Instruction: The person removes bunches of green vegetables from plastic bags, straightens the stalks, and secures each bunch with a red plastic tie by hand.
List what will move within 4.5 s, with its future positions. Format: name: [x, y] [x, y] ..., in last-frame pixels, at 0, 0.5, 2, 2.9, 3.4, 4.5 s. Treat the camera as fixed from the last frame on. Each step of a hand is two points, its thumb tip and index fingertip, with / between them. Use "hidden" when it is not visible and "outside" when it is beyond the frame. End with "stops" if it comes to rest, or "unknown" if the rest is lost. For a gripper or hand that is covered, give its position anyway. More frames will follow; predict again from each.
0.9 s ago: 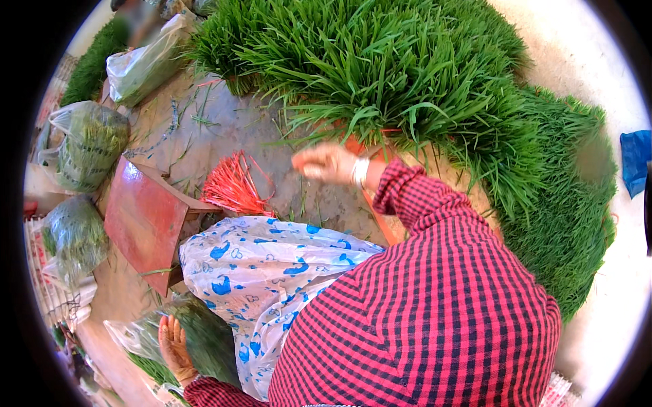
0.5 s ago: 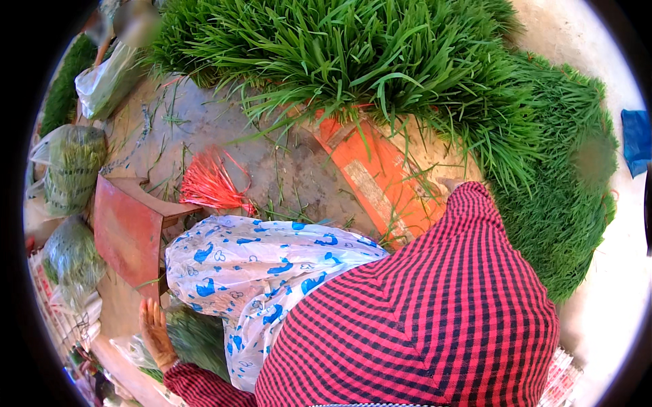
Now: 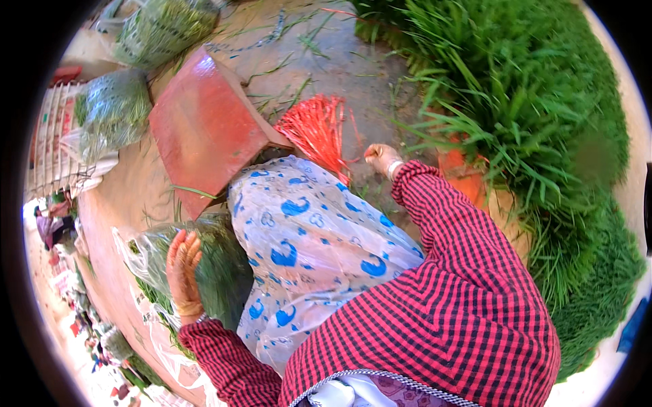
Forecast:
bunch of green chives: hidden hidden hidden [170, 319] [176, 330] [155, 345]
few red plastic ties: hidden [339, 117] [177, 198] [177, 198] hidden hidden
large clear plastic bag of chives: [199, 280] [199, 280] [199, 280] [190, 302] [193, 313] [180, 379]
left hand: [182, 246]/[184, 233] [201, 193]/[203, 185] [187, 257]/[168, 247] [209, 364]/[212, 374] [212, 370]/[214, 372] [179, 388]/[169, 379]
right hand: [366, 161]/[367, 159] [338, 134]/[344, 126] [298, 85]/[292, 67] [213, 354]/[196, 342] [207, 352]/[191, 345] [163, 351]/[143, 343]

